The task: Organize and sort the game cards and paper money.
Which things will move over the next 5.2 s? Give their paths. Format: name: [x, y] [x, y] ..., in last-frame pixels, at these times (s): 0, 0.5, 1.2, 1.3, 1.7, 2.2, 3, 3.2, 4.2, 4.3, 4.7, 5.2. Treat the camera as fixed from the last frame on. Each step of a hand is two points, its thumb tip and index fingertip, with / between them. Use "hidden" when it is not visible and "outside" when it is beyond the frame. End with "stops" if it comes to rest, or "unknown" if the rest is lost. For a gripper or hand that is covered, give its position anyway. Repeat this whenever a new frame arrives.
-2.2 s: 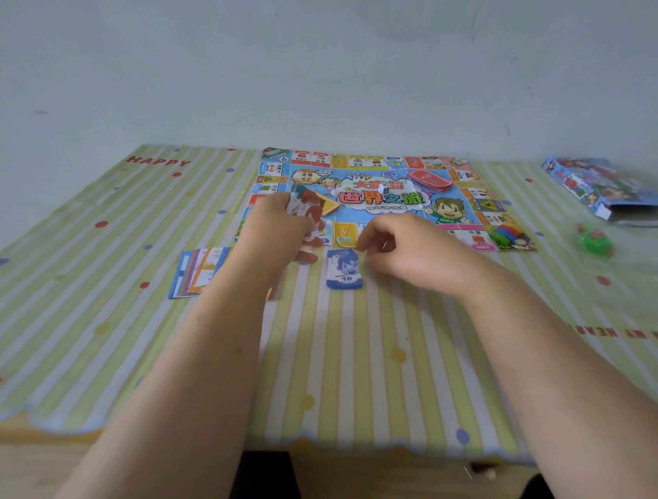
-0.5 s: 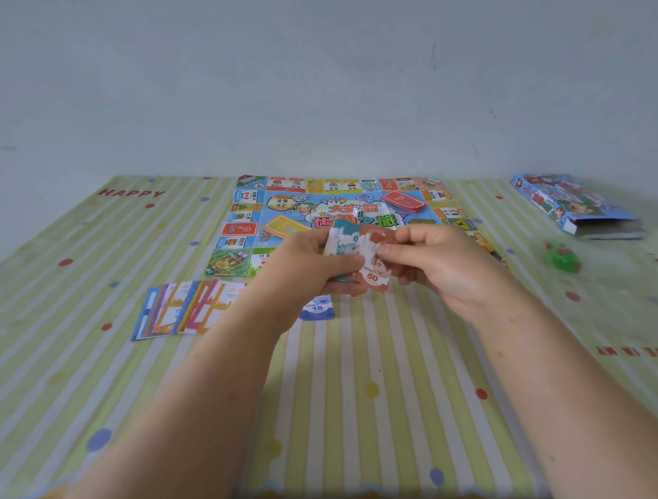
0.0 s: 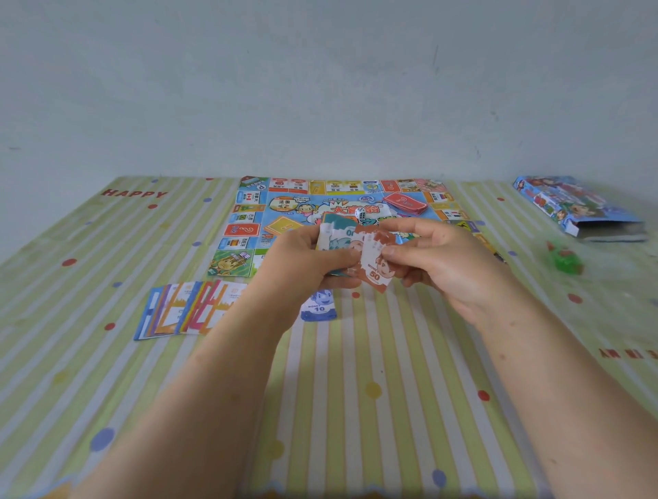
stack of mixed paper money: [337, 237] [331, 236] [342, 235] [330, 228] [313, 227] [330, 241] [387, 249] [383, 247] [379, 248] stops
brown 50 banknotes: [374, 259] [375, 261] [370, 272] [373, 272] [368, 296] [365, 301] [370, 305] stops
teal 100 banknotes: hidden hidden hidden hidden [313, 227] [332, 242] [401, 258] [405, 257] [404, 262] stops
left hand: [359, 253]/[359, 240] [345, 246]/[342, 235] [344, 249]/[339, 249] [340, 243]/[338, 236] [328, 236]/[317, 221] [347, 251]/[340, 241] [395, 259]/[402, 249] [397, 259]/[400, 248] [392, 261]/[394, 253] [385, 258]/[393, 255] [391, 264]/[390, 252] [392, 264]/[395, 250]
right hand: [381, 252]/[377, 226] [385, 253]/[385, 248] [374, 261]/[366, 255] [382, 263]/[371, 255] [366, 282]/[357, 275] [365, 280]/[357, 260] [411, 247]/[409, 232] [413, 247]/[412, 230] [410, 257]/[408, 246] [413, 256]/[412, 246] [410, 257]/[409, 250] [410, 258]/[404, 245]

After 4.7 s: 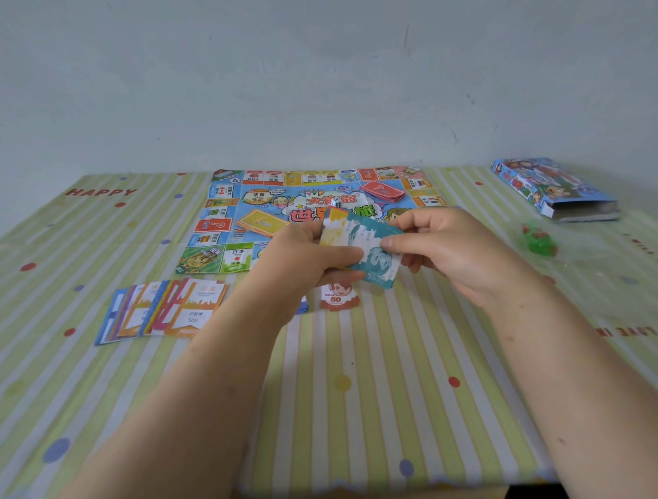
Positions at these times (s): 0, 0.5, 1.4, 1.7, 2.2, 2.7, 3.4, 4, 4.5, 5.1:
stack of mixed paper money: [342, 237] [344, 238] [362, 235] [363, 237] [373, 241] [388, 254] [358, 228] [324, 216] [327, 217] [368, 224]
teal 100 banknotes: [375, 252] [379, 253] [393, 262] [394, 265] [412, 253] [424, 266] [403, 266] [386, 281] [383, 287] [393, 289]
yellow banknotes: hidden [344, 238] [363, 237] [364, 238] [374, 245] [388, 256] [358, 230] [326, 217] [327, 219] [368, 226]
left hand: [361, 254]/[360, 241] [361, 254]/[365, 239] [362, 251]/[367, 253] [363, 252]/[366, 250] [376, 260]/[378, 252] [393, 272]/[402, 259] [366, 243]/[373, 235] [335, 231]/[334, 216] [336, 232]/[334, 217] [377, 244]/[378, 233]
right hand: [381, 245]/[379, 238] [381, 246]/[375, 233] [382, 260]/[386, 250] [394, 259]/[389, 254] [414, 255]/[413, 245] [427, 268]/[406, 253] [422, 259]/[416, 264] [394, 268]/[394, 243] [390, 279]/[403, 253] [421, 220]/[416, 222]

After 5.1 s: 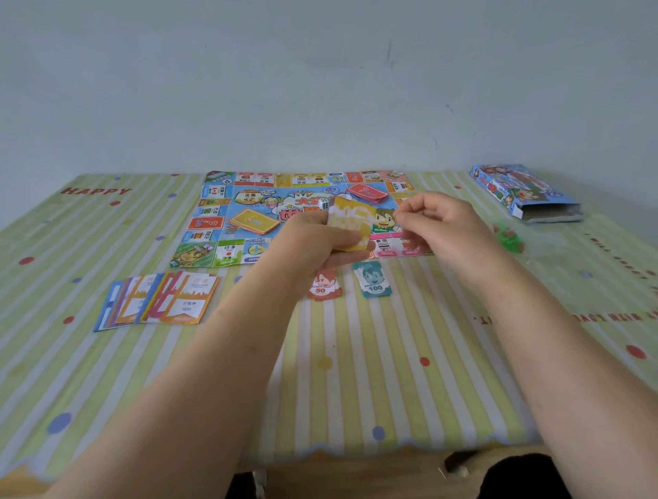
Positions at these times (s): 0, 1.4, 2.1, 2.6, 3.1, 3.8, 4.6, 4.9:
stack of mixed paper money: [351, 221] [361, 224] [358, 220] [357, 218] [388, 226] [431, 250] [414, 255] [416, 256]
yellow banknotes: [351, 223] [389, 237] [391, 244] [389, 238] [420, 263] [456, 287] [449, 285] [448, 286]
purple 500 banknotes: hidden hidden [366, 220] [365, 221] [393, 230] [435, 254] [416, 259] [418, 260]
left hand: [359, 239]/[360, 230] [378, 241]/[380, 229] [377, 231]/[376, 224] [367, 231]/[371, 222] [397, 243]/[398, 232] [438, 264]/[446, 255] [416, 266]/[417, 261] [419, 268]/[418, 259]
right hand: [399, 217]/[394, 219] [394, 233]/[391, 220] [392, 237]/[390, 229] [396, 237]/[397, 226] [427, 265]/[428, 264] [467, 280]/[447, 251] [465, 284]/[449, 267] [464, 278]/[457, 283]

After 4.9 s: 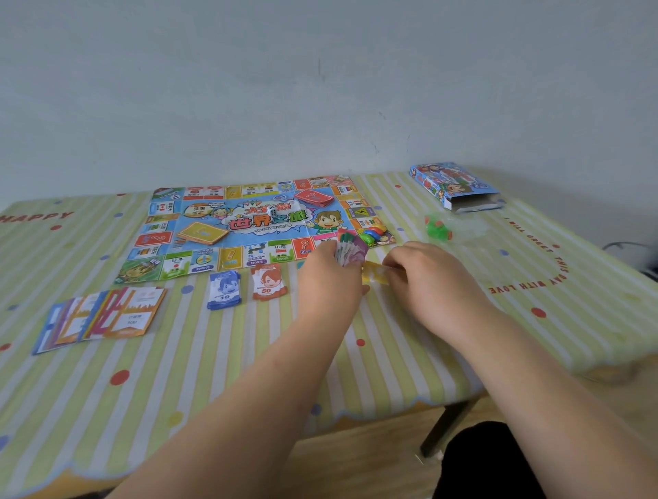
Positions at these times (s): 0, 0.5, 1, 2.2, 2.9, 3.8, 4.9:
stack of mixed paper money: [351, 250] [292, 224] [290, 230] [327, 246] [321, 238] [238, 243] [220, 234]
yellow banknotes: [375, 273] [364, 259] [355, 266] stops
purple 500 banknotes: [353, 253] [294, 227] [292, 232] [327, 247] [325, 240] [254, 244] [255, 245]
left hand: [354, 260]/[353, 253] [299, 229]/[299, 222] [298, 234]/[291, 226] [338, 260]/[332, 259] [332, 250]/[326, 238] [248, 251]/[259, 243] [240, 246]/[237, 231]
right hand: [393, 265]/[389, 270] [372, 256]/[361, 236] [368, 259]/[368, 244] [384, 253]/[364, 242] [363, 225]/[352, 226] [260, 233]/[262, 231] [264, 232]/[263, 236]

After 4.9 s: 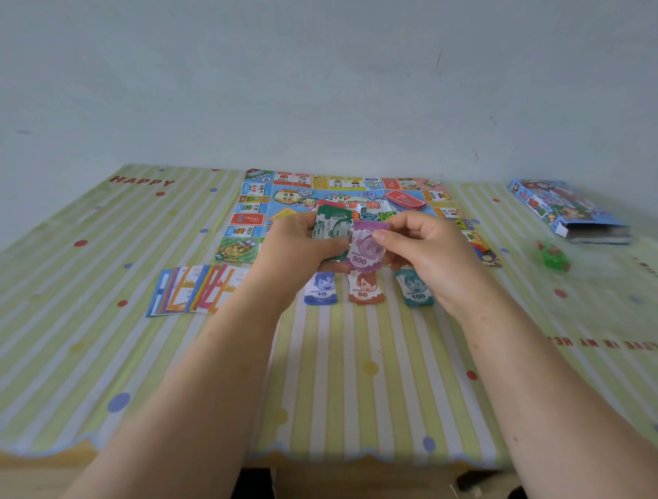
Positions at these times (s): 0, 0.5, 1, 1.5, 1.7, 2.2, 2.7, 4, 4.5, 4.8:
stack of mixed paper money: [332, 228] [298, 245] [298, 268] [275, 258] [278, 261] [338, 274] [349, 274] [350, 272] [346, 269] [347, 267]
purple 500 banknotes: [367, 246] [330, 285] [325, 316] [318, 338] stops
green 1000 banknotes: [332, 229] [298, 247] [298, 272] [275, 259] [278, 263] [341, 278] [365, 280] [376, 286] [380, 287] [385, 281]
left hand: [349, 244]/[351, 229] [308, 268]/[314, 258] [295, 293]/[305, 280] [284, 279]/[290, 266] [290, 281]/[292, 265] [359, 298]/[356, 277] [348, 287]/[369, 274] [364, 291]/[371, 282] [362, 290]/[370, 281] [352, 286]/[359, 282]
right hand: [374, 234]/[375, 237] [336, 273]/[336, 275] [324, 307]/[326, 311] [315, 331]/[314, 311] [314, 329]/[316, 310] [349, 274]/[361, 277] [376, 272]/[383, 264] [385, 283]/[389, 285] [386, 284]/[383, 286] [391, 277]/[388, 276]

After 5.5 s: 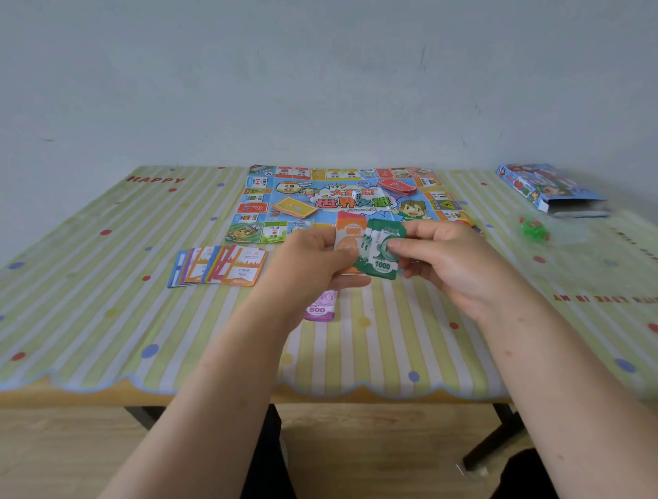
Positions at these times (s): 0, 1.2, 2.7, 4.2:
stack of mixed paper money: [350, 237] [333, 229] [375, 230] [375, 221]
green 1000 banknotes: [381, 248] [378, 278] [368, 297] [368, 297]
orange banknotes: [350, 237] [333, 230] [382, 237] [404, 254]
left hand: [355, 248]/[368, 251] [329, 234]/[352, 242] [375, 239]/[388, 237] [369, 235]/[378, 240]
right hand: [387, 247]/[382, 246] [381, 277]/[380, 268] [389, 225]/[395, 215] [413, 253]/[417, 253]

